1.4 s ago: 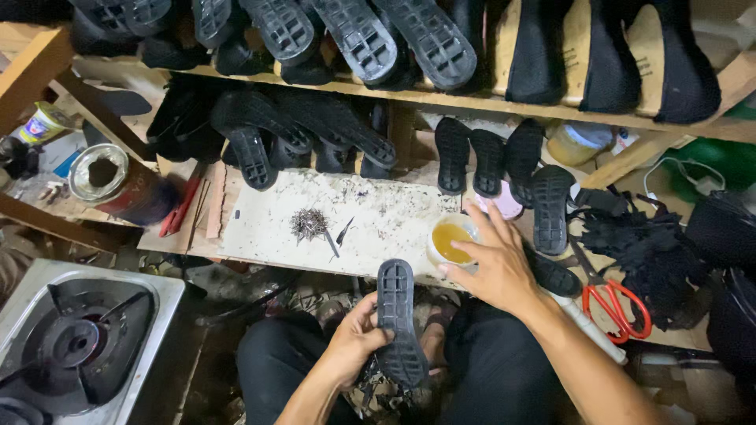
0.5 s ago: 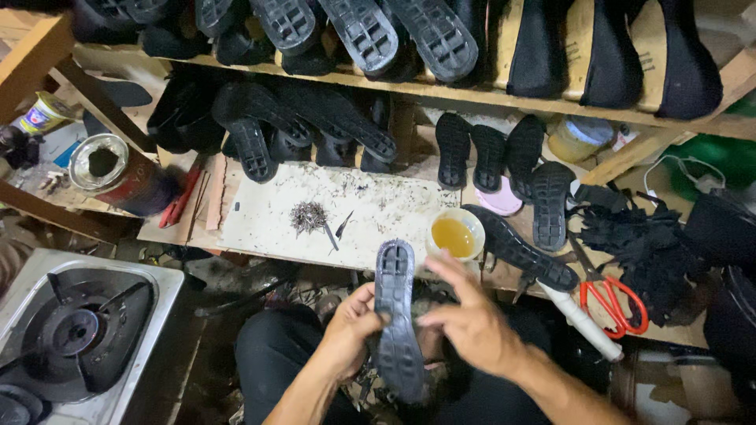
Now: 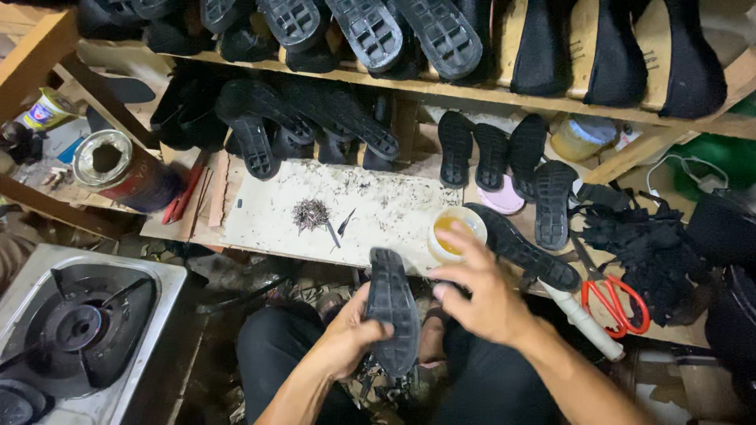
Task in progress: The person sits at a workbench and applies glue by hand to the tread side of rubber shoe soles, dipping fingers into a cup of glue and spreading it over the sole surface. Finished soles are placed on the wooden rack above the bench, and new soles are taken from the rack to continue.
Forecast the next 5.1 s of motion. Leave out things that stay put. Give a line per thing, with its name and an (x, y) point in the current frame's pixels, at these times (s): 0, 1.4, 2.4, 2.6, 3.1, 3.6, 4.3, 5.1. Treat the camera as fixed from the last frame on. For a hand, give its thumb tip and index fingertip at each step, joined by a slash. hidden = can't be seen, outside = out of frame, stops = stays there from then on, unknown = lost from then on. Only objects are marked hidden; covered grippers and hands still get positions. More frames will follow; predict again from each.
black rubber shoe sole: (391, 312) (390, 267) (427, 226) (458, 151) (416, 142) stops
black rubber shoe sole: (455, 149) (455, 149) (455, 149) (455, 149) (455, 149) (455, 149) (458, 137) (368, 304)
left hand: (387, 333)/(395, 289) (398, 296)/(393, 252) (288, 311)/(301, 275) (304, 331)/(311, 304) (305, 324)/(310, 295) (306, 321)/(312, 297) (309, 321)/(312, 296) (352, 303)/(363, 293)
right hand: (443, 293)/(434, 277) (432, 327)/(410, 321) (462, 265)/(462, 188) (458, 162)/(492, 120) (405, 146)/(432, 110) (432, 172)/(444, 130) (445, 164)/(433, 137) (443, 261)/(451, 224)

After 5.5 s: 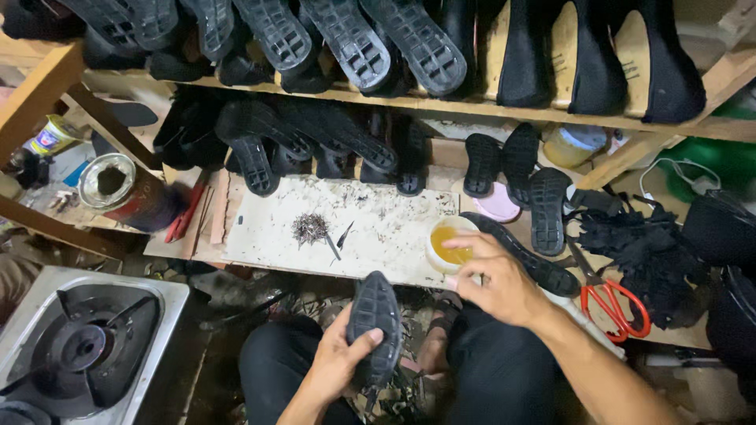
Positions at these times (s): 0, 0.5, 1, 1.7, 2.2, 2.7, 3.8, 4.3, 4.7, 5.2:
black rubber shoe sole: (374, 327) (390, 342) (371, 317) (379, 317) (385, 318) (380, 296) (401, 317) (392, 340) (402, 352) (395, 321)
left hand: (377, 335)/(378, 307) (389, 333)/(391, 299) (362, 295)/(365, 276) (381, 332)/(388, 304) (379, 336)/(389, 299) (378, 304)/(384, 278) (401, 337)/(400, 306) (385, 342)/(391, 297) (395, 355)/(409, 302) (389, 327)/(390, 287)
right hand: (451, 285)/(454, 282) (434, 332)/(409, 325) (422, 358)/(408, 341) (447, 279)/(454, 248) (426, 344)/(407, 344) (429, 338)/(415, 335) (428, 275)/(433, 247) (449, 289)/(450, 282) (454, 303)/(429, 285) (437, 345)/(421, 344)

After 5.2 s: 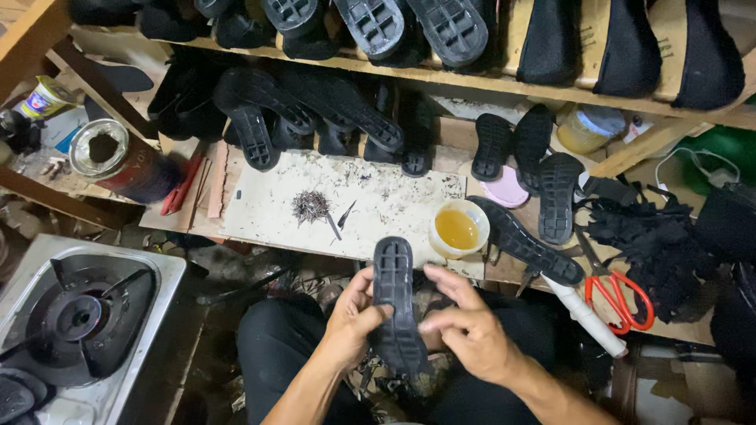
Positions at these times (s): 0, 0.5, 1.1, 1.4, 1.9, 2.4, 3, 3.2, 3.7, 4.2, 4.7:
black rubber shoe sole: (397, 305) (389, 321) (385, 308) (389, 308) (379, 280) (397, 364) (439, 217) (458, 133) (447, 125) (449, 139) (449, 139)
black rubber shoe sole: (491, 146) (491, 146) (491, 146) (491, 146) (491, 146) (491, 146) (491, 146) (491, 146) (491, 146) (492, 137) (402, 207)
left hand: (389, 310)/(392, 270) (388, 336)/(395, 291) (388, 327)/(392, 287) (389, 326)/(395, 281) (384, 297)/(383, 261) (376, 396)/(413, 353) (298, 317)/(293, 281) (296, 324)/(295, 300) (291, 321)/(292, 302) (279, 312)/(296, 325) (309, 304)/(329, 263)
right hand: (437, 330)/(422, 328) (432, 316)/(414, 295) (460, 264)/(463, 241) (438, 296)/(422, 273) (419, 339)/(400, 329) (453, 341)/(408, 289) (466, 247)/(469, 174) (474, 157)/(514, 105) (438, 158)/(471, 113) (468, 165)/(481, 140) (423, 274)/(428, 225)

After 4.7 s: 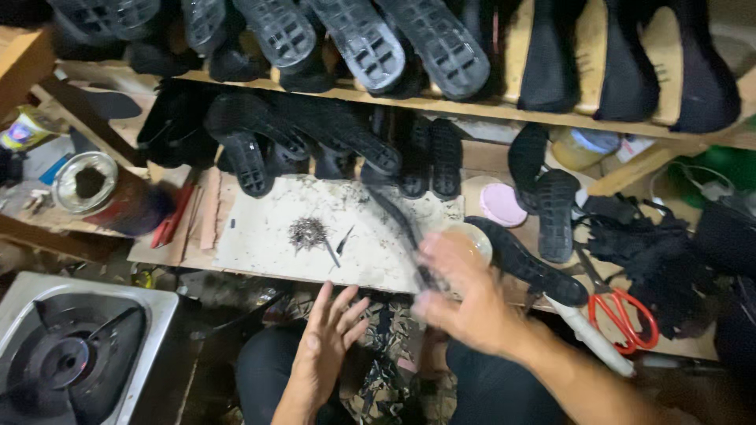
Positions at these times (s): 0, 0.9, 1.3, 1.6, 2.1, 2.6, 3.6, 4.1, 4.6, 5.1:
black rubber shoe sole: (404, 234) (394, 347) (387, 339) (385, 332) (388, 336) (392, 341) (392, 314) (420, 356) (391, 337) (408, 354)
left hand: (310, 333)/(328, 286) (383, 334)/(400, 318) (374, 318)/(392, 303) (359, 297)/(382, 293) (385, 341)/(389, 319) (386, 347)/(400, 312) (402, 383)/(399, 318) (400, 382)/(415, 345) (384, 350)/(393, 315) (393, 354)/(409, 307)
right hand: (426, 297)/(429, 247) (449, 326)/(429, 305) (434, 342)/(409, 346) (431, 351)/(410, 358) (445, 295)/(447, 265) (432, 340)/(404, 324) (440, 327)/(438, 263) (439, 325)/(421, 265) (454, 274)/(465, 257) (445, 321)/(421, 304)

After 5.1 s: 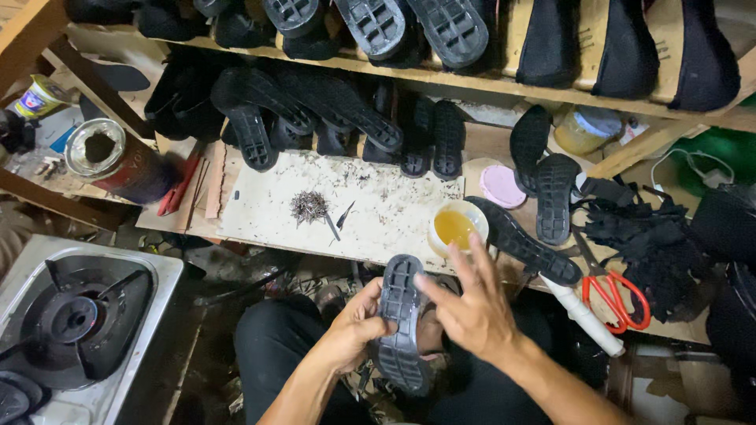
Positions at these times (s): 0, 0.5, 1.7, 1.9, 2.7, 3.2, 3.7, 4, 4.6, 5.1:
black rubber shoe sole: (402, 325) (398, 319) (388, 306) (388, 318) (380, 285) (398, 367) (400, 321) (484, 144) stops
left hand: (389, 329)/(406, 285) (390, 331)/(401, 292) (383, 320)/(392, 282) (386, 337)/(398, 290) (384, 304)/(382, 266) (371, 396)/(408, 359) (339, 359)/(355, 296) (292, 314)/(297, 293) (279, 303)/(297, 340) (295, 304)/(313, 329)
right hand: (440, 299)/(417, 281) (436, 308)/(409, 300) (437, 333)/(410, 326) (436, 310)/(414, 300) (416, 349)/(397, 342) (452, 345)/(410, 291) (450, 338)/(420, 263) (494, 166)/(532, 117) (477, 155)/(503, 142) (516, 182)/(522, 154)

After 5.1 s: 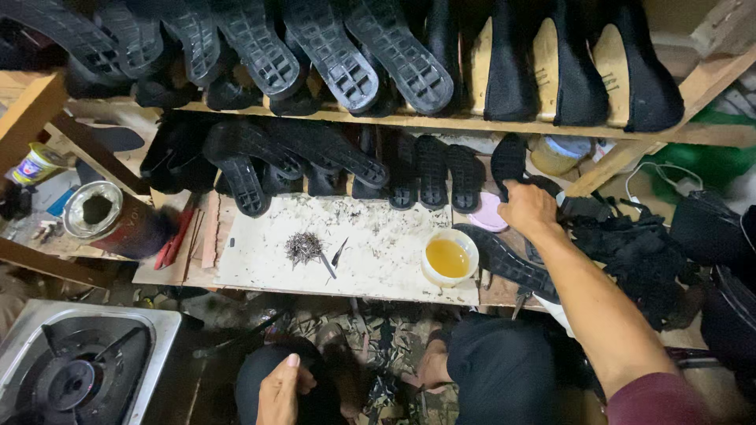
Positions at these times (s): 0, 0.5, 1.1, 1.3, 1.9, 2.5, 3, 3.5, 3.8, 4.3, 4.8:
black rubber shoe sole: (509, 163) (516, 174) (343, 325) (352, 332) (386, 357) (382, 355) (384, 373) (381, 348) (378, 330) (383, 340) (388, 325)
left hand: (294, 344)/(315, 368) (321, 345)/(341, 356) (341, 329)/(356, 326) (348, 338)/(356, 324) (381, 344)/(394, 318) (375, 343)/(386, 316) (378, 358)/(395, 319) (378, 327)/(385, 299) (366, 311)/(382, 298) (387, 363)/(386, 322) (385, 363)/(393, 314)
right hand: (499, 204)/(501, 177) (520, 181)/(533, 160) (435, 285)/(441, 250) (443, 286)/(452, 266) (429, 335)/(406, 327) (438, 286)/(435, 253) (451, 309)/(437, 292) (427, 354)/(400, 357) (418, 368)/(408, 324) (440, 292)/(444, 256) (427, 349)/(402, 334)

